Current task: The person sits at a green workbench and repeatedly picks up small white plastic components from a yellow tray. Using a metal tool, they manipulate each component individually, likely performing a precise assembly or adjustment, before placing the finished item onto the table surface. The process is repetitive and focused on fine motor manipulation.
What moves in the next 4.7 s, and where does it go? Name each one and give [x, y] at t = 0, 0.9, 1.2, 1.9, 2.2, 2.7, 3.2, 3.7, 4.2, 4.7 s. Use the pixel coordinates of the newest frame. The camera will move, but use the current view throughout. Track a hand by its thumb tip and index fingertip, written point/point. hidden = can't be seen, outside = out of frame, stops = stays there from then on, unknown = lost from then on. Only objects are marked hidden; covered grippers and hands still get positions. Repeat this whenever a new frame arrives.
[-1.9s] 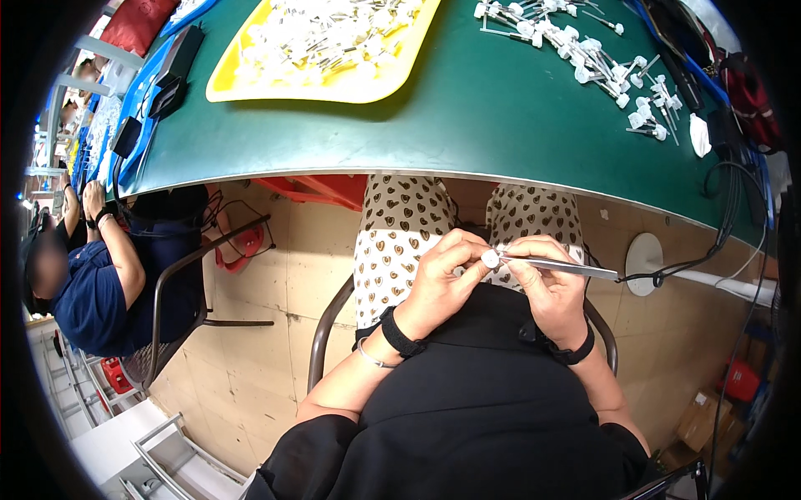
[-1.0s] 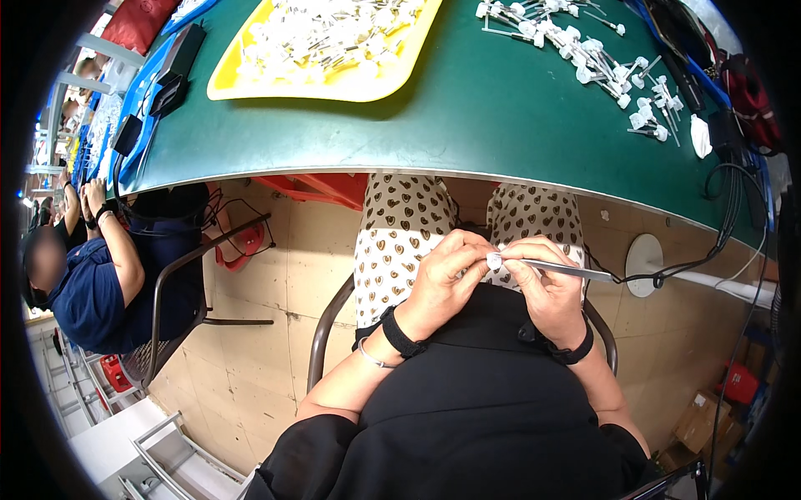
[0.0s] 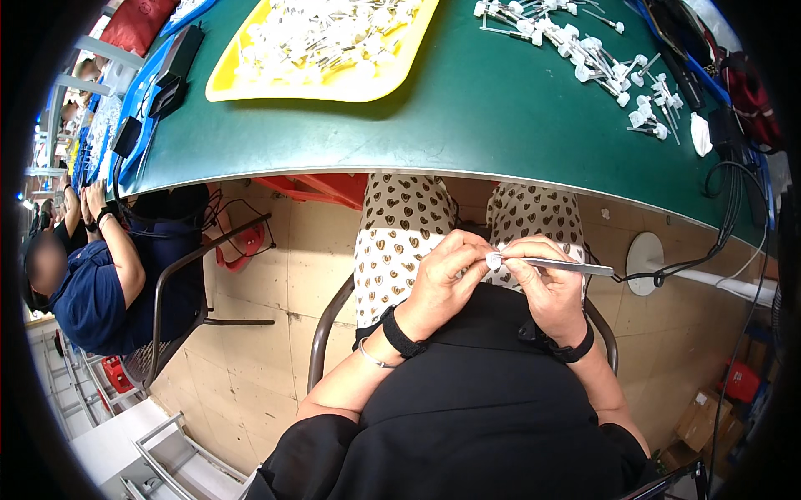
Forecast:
white plastic component with metal pin: [493, 260] [492, 264] [490, 263] [492, 261] [495, 258] [490, 254] [489, 254] [488, 253] [489, 254] [479, 235]
left hand: [486, 263]/[494, 255] [486, 267]/[494, 257] [488, 268]/[492, 259] [489, 265]/[496, 253] [493, 261]/[497, 253] [492, 260]/[495, 253] [493, 261]/[496, 251] [487, 259]/[490, 250] [476, 254]/[485, 241] [476, 246]/[479, 232]
right hand: [509, 260]/[505, 253] [502, 265]/[502, 260] [498, 266]/[498, 260] [504, 261]/[500, 257] [512, 260]/[510, 254] [511, 263]/[512, 249] [509, 261]/[509, 247] [510, 259]/[512, 244] [508, 261]/[512, 245] [519, 259]/[520, 246]

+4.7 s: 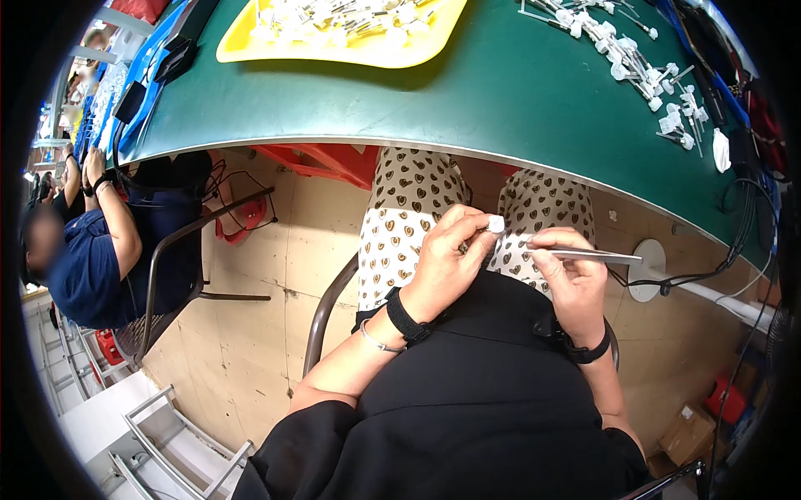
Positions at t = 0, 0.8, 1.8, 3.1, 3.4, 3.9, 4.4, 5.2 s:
metal tweezers: [583, 254] [564, 260] [582, 251] [587, 252] [576, 249] [571, 238] [563, 251] [566, 250]
white plastic component with metal pin: [496, 224] [497, 226] [496, 213] [480, 213] [481, 213] [456, 184] [479, 209] [490, 227]
left hand: [490, 234]/[496, 220] [499, 233]/[498, 224] [500, 222]/[499, 212] [491, 226]/[503, 212] [486, 223]/[496, 207] [467, 199]/[477, 181] [484, 221]/[490, 204] [478, 232]/[487, 214]
right hand: [537, 252]/[539, 239] [521, 271]/[519, 263] [543, 254]/[544, 246] [545, 252]/[544, 231] [530, 253]/[527, 235] [529, 243]/[524, 239] [517, 258]/[512, 242] [520, 256]/[517, 243]

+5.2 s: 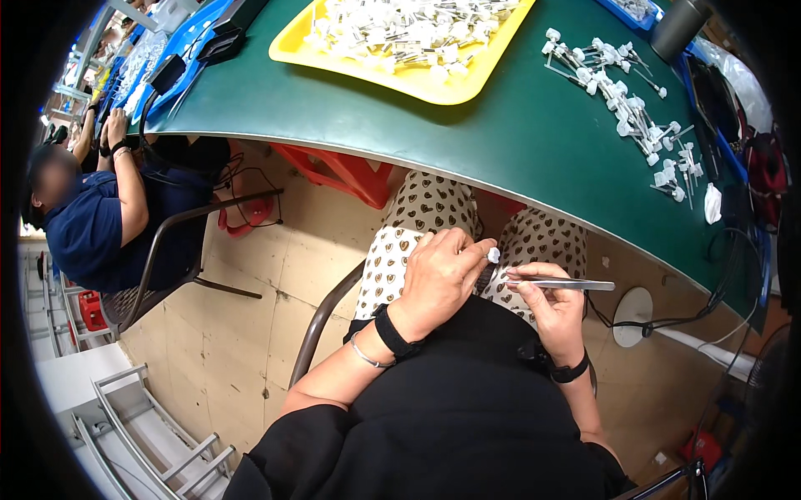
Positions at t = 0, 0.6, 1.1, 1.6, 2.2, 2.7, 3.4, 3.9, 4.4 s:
metal tweezers: [559, 282] [563, 286] [566, 287] [570, 288] [576, 288] [567, 285] [578, 285] [581, 297] [570, 292]
white plastic component with metal pin: [493, 255] [503, 266] [482, 124] hidden hidden hidden hidden hidden hidden
white plastic component with metal pin: hidden hidden hidden hidden [570, 145] [498, 207] [496, 207] [510, 270] [510, 276]
left hand: [482, 259]/[493, 243] [488, 266]/[503, 249] [464, 123]/[483, 89] [567, 93]/[565, 72] [562, 161]/[555, 159] [498, 223]/[506, 223] [501, 223]/[507, 220] [502, 279]/[511, 266] [501, 280]/[510, 270]
right hand: [518, 284]/[515, 272] [519, 286]/[519, 274] [522, 286]/[521, 275] [526, 287]/[524, 275] [533, 284]/[531, 272] [524, 284]/[522, 274] [539, 282]/[537, 269] [537, 286]/[539, 269] [525, 280]/[524, 271]

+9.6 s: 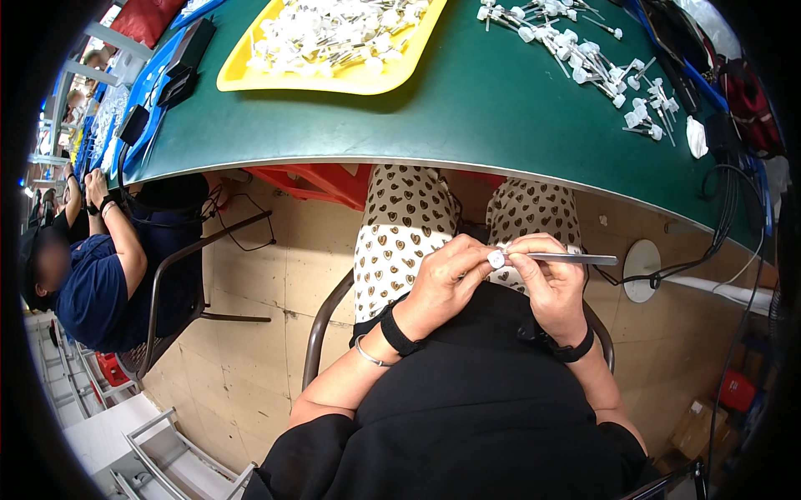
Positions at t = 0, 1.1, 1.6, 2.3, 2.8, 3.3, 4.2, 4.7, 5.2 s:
left hand: [493, 265]/[496, 254] [492, 264]/[496, 253] [491, 264]/[496, 252] [489, 263]/[497, 253] [489, 265]/[498, 254] [489, 266]/[497, 254] [491, 263]/[499, 251] [478, 256]/[488, 240] [480, 257]/[488, 243]
right hand: [513, 256]/[510, 252] [514, 258]/[513, 251] [506, 262]/[506, 252] [506, 258]/[504, 252] [508, 256]/[504, 253] [501, 261]/[503, 257] [512, 258]/[511, 247] [520, 252]/[521, 239] [521, 252]/[521, 239]

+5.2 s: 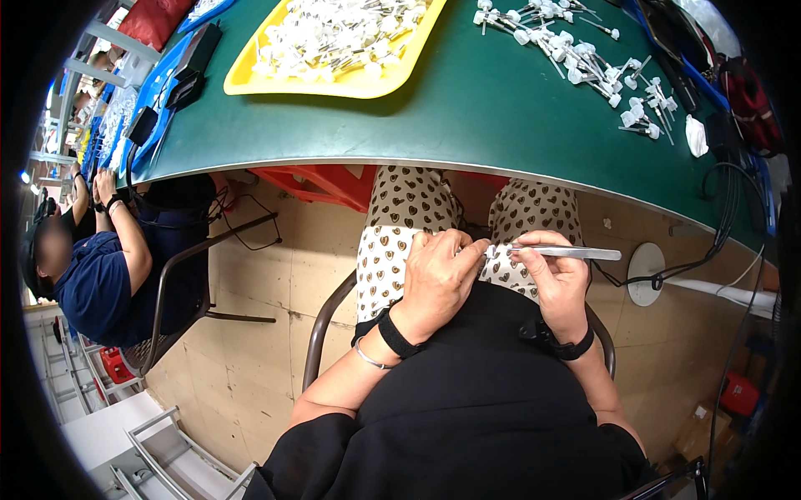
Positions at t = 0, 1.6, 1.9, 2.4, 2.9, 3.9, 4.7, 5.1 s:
metal tweezers: [563, 251] [571, 252] [572, 260] [567, 265] [563, 272] [594, 258] [597, 253] [591, 256]
bunch of white plastic components: [653, 94] [653, 94] [653, 94] [653, 94] [653, 94] [653, 94] [601, 87] [557, 74]
left hand: [479, 257]/[487, 243] [485, 248]/[489, 239] [499, 260]/[503, 249] [503, 263]/[507, 252] [499, 265]/[504, 254] [580, 76]/[582, 24] [606, 95]/[606, 77] [537, 16]/[527, 1]
right hand: [519, 252]/[519, 239] [527, 251]/[526, 242] [526, 254]/[524, 244] [520, 255]/[517, 247] [516, 257]/[515, 251] [546, 244]/[554, 232] [551, 238]/[562, 227] [542, 245]/[550, 235]

